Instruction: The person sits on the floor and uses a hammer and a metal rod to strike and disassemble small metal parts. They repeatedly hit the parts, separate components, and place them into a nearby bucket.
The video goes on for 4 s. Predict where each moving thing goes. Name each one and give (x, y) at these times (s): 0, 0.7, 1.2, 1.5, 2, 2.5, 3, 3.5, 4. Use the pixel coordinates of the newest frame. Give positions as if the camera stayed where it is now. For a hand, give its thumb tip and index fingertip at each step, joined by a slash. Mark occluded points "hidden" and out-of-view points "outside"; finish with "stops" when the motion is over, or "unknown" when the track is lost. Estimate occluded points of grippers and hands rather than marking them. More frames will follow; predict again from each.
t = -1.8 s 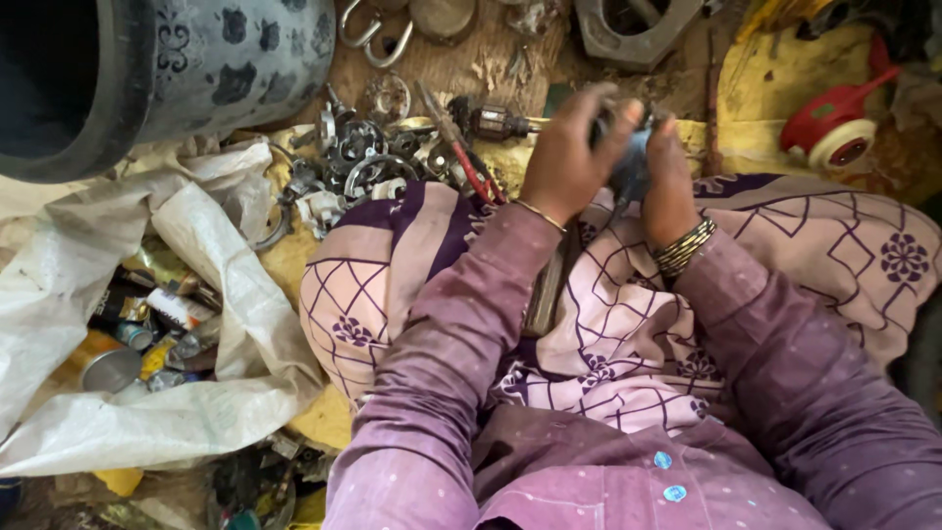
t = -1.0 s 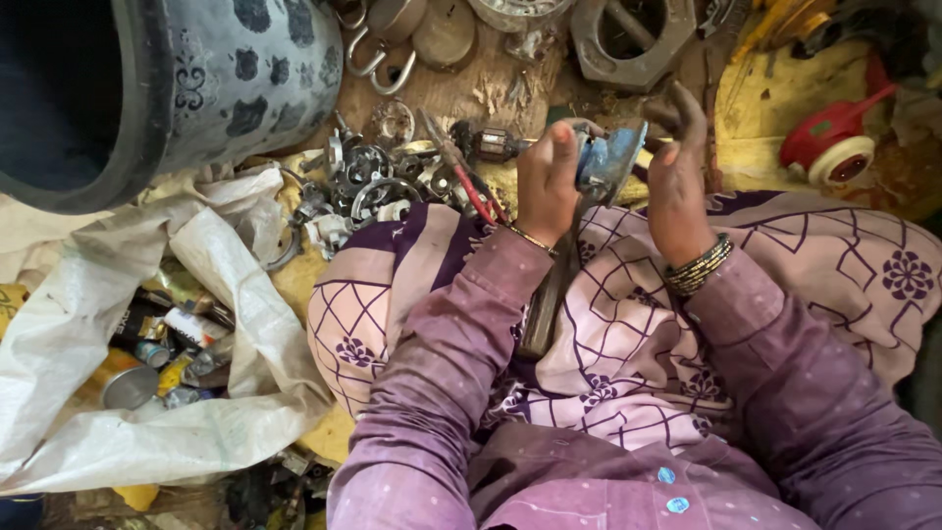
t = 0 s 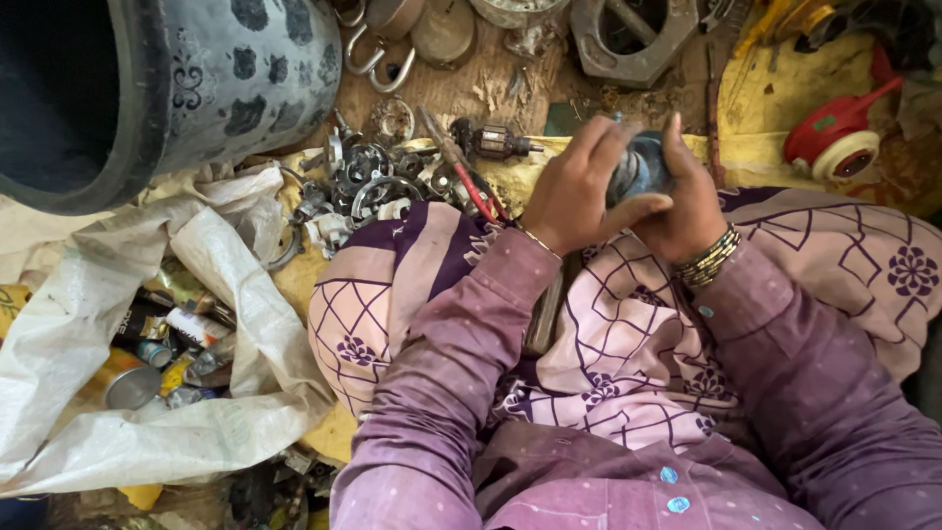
blue metal gas regulator: (637, 169) (653, 181) (642, 188) (648, 175) (664, 161) (665, 174) (617, 187) stops
left hand: (665, 206)/(631, 120) (671, 228)/(641, 155) (668, 201)/(635, 161) (672, 194)/(643, 154) (674, 210)/(651, 122) (688, 218)/(674, 133) (568, 120)/(597, 170) (555, 124)/(581, 182) (559, 116)/(591, 176)
right hand: (684, 115)/(625, 138) (681, 107)/(634, 142) (651, 139)/(635, 160) (674, 118)/(641, 141) (729, 107)/(668, 107) (736, 109)/(655, 114) (640, 156)/(622, 136) (621, 157)/(599, 152) (641, 151)/(619, 147)

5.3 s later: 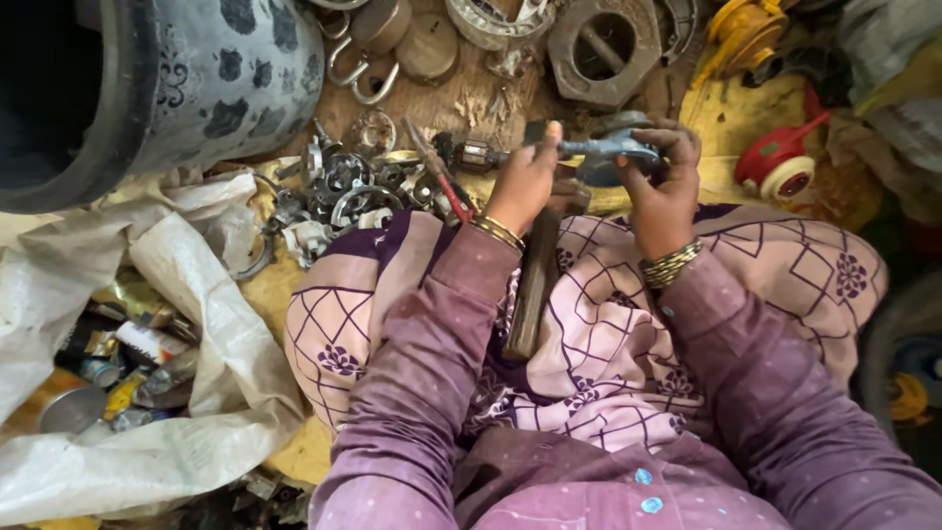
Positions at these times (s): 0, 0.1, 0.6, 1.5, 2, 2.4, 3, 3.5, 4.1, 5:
blue metal gas regulator: (615, 155) (624, 146) (602, 145) (615, 143) (637, 136) (645, 134) (640, 127) (644, 95) (545, 46) (545, 15)
red-handled pliers: (439, 174) (439, 174) (439, 174) (522, 171) (541, 149) (579, 191) (578, 188) (587, 171) (543, 120) (516, 65)
left hand: (560, 122)/(561, 172) (548, 125)/(577, 151) (564, 154)/(529, 128) (510, 193)/(521, 176) (542, 234)/(538, 159) (549, 261)/(565, 201) (564, 225)/(542, 180) (592, 203)/(550, 190) (566, 144)/(518, 134) (587, 91)/(541, 99)
right hand: (623, 157)/(641, 137) (628, 157)/(647, 139) (615, 154)/(630, 121) (636, 125)/(644, 115) (676, 120)/(666, 119) (682, 120)/(677, 117) (678, 118)/(676, 113) (693, 110)/(674, 108) (578, 201)/(566, 209) (618, 66)/(658, 38)

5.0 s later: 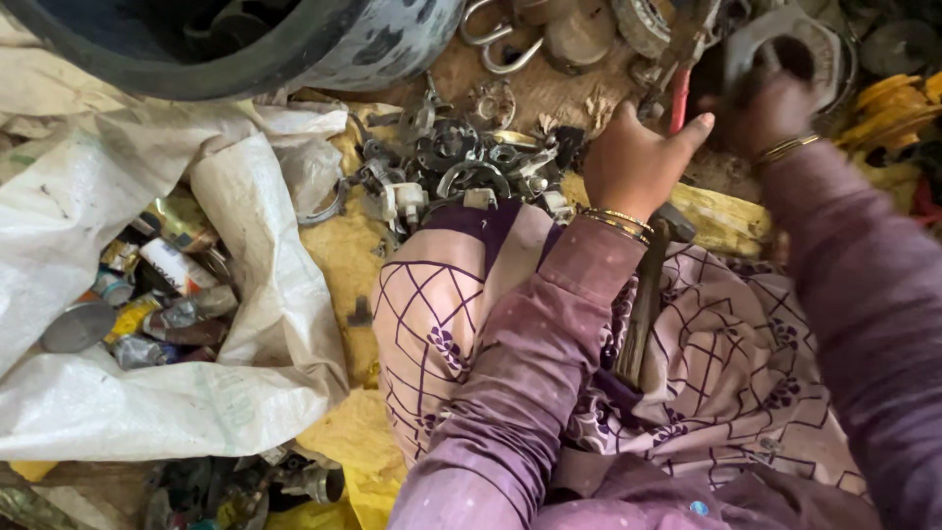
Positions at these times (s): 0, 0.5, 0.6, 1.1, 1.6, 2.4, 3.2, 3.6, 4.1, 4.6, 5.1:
blue metal gas regulator: (678, 30) (688, 10) (699, 22) (678, 73) (691, 71) (665, 84) (701, 6) (637, 67) (636, 63) (686, 69) (717, 88)
red-handled pliers: (684, 74) (671, 92) (674, 105) (656, 131) (672, 130) (644, 143) (637, 110) (584, 123) (588, 133) (626, 147) (636, 163)
wooden-handled hammer: (646, 294) (646, 294) (646, 294) (688, 243) outside outside (714, 285) (692, 276) (694, 278) (700, 280) (690, 282)
left hand: (708, 119)/(643, 113) (682, 143)/(624, 116) (672, 154)/(626, 126) (641, 168)/(619, 156) (662, 159)/(638, 154) (648, 154)/(617, 155) (615, 132)/(611, 92) (577, 136)/(580, 120) (561, 158)/(592, 118) (604, 168)/(621, 142) (603, 182)/(634, 142)
right hand: (707, 101)/(753, 85) (676, 175)/(728, 133) (688, 206)/(706, 191) (673, 235)/(657, 235) outside outside (674, 262)/(658, 264) (653, 248)/(635, 250) (662, 257)/(643, 257) (672, 269)/(655, 274) (673, 271)/(654, 276)

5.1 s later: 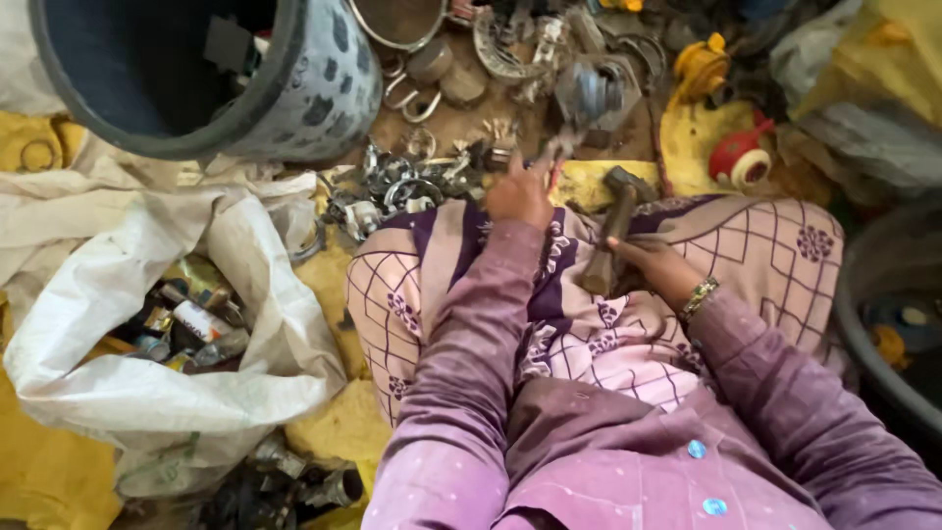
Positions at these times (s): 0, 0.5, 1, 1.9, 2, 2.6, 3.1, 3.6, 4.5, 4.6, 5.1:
blue metal gas regulator: (592, 91) (653, 132) (664, 149) (629, 115) (635, 122) (648, 134) (659, 135) (671, 130) (662, 141) (665, 139) (666, 133)
red-handled pliers: (556, 165) (579, 187) (587, 199) (570, 176) (570, 176) (580, 188) (590, 190) (604, 192) stops
left hand: (537, 188)/(548, 150) (539, 208)/(574, 173) (550, 226)/(584, 183) (539, 209)/(565, 162) (540, 202)/(567, 159) (548, 221)/(577, 172) (566, 225)/(584, 177) (589, 227)/(600, 172) (588, 231)/(590, 177) (593, 235)/(592, 180) (581, 229)/(593, 170)
right hand: (616, 240)/(607, 253) (702, 113)/(671, 135) (673, 179)/(698, 152) (650, 136)/(656, 107) (676, 130)/(651, 135) (669, 156)/(667, 150) (681, 149)/(706, 148) (705, 130)/(694, 168) (701, 131)/(688, 160) (694, 127)/(690, 149) (704, 127)/(677, 147)

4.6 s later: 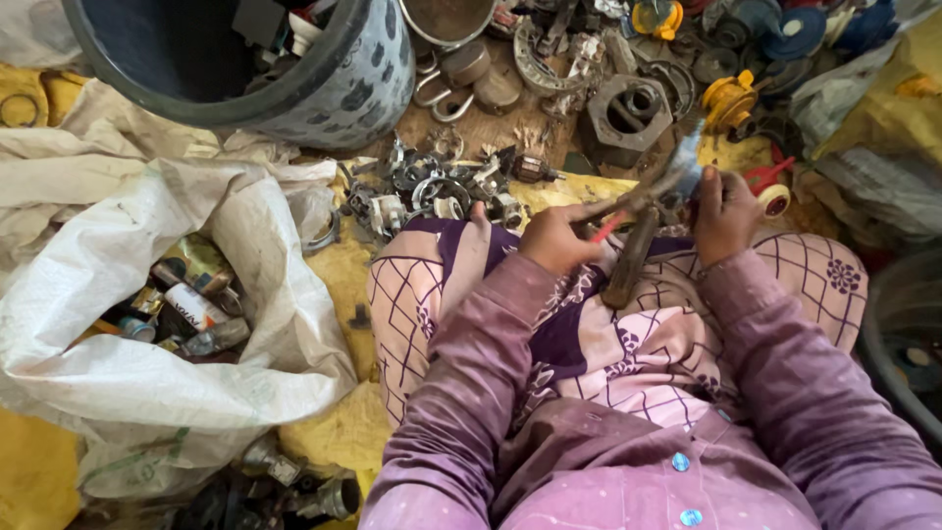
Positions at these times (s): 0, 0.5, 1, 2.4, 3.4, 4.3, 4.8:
blue metal gas regulator: (686, 169) (687, 164) (711, 165) (664, 131) (539, 132) (554, 128) (550, 115)
red-handled pliers: (621, 211) (623, 207) (629, 209) (608, 203) (530, 182) (529, 190) (520, 184)
left hand: (609, 256)/(611, 202) (599, 249)/(616, 192) (598, 246)/(622, 190) (593, 239)/(592, 185) (545, 216)/(521, 183) (516, 211)/(523, 183) (505, 219)/(513, 177)
right hand: (714, 161)/(704, 182) (719, 163)/(690, 179) (789, 166)/(703, 187) (733, 105)/(723, 141) unknown

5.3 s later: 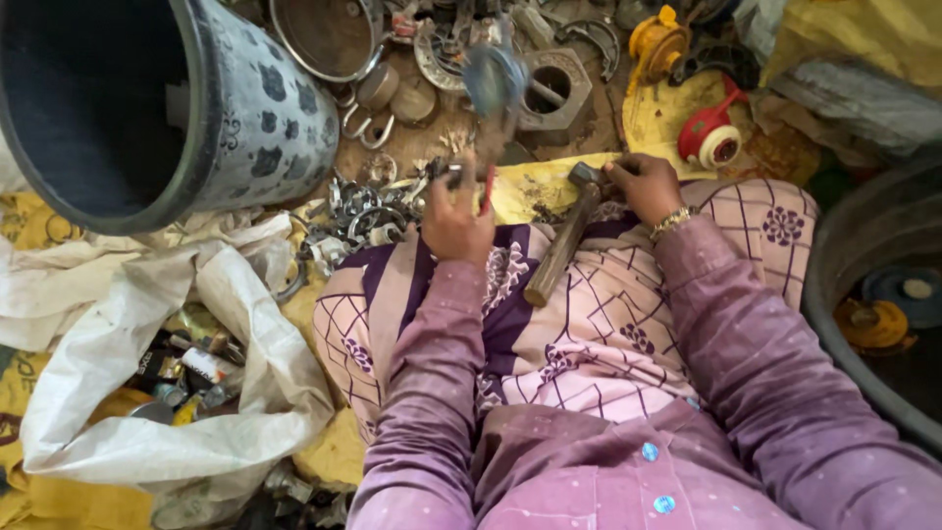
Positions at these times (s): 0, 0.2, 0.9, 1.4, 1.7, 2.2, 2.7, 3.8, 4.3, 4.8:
blue metal gas regulator: (493, 79) (515, 102) (608, 134) (607, 144) (617, 149) (626, 158) (621, 149) (642, 148) (630, 139) (613, 153)
red-handled pliers: (484, 165) (501, 174) (551, 195) (548, 199) (550, 203) (556, 210) (553, 206) (538, 187) (521, 184) (557, 217)
left hand: (480, 199)/(473, 161) (486, 197)/(489, 161) (540, 230)/(539, 183) (522, 234)/(539, 185) (528, 231)/(543, 188) (523, 228)/(551, 191) (532, 230)/(548, 189) (544, 214)/(554, 226) (534, 213)/(522, 233) (563, 260)/(550, 239)
right hand: (607, 164)/(606, 168) (609, 164)/(609, 166) (665, 119)/(637, 123) (633, 142)/(629, 131) (659, 120)/(644, 137) (662, 138)/(663, 153) (658, 129)/(638, 158) (680, 110)/(671, 153) (640, 144)/(653, 117) (630, 153)/(632, 122)

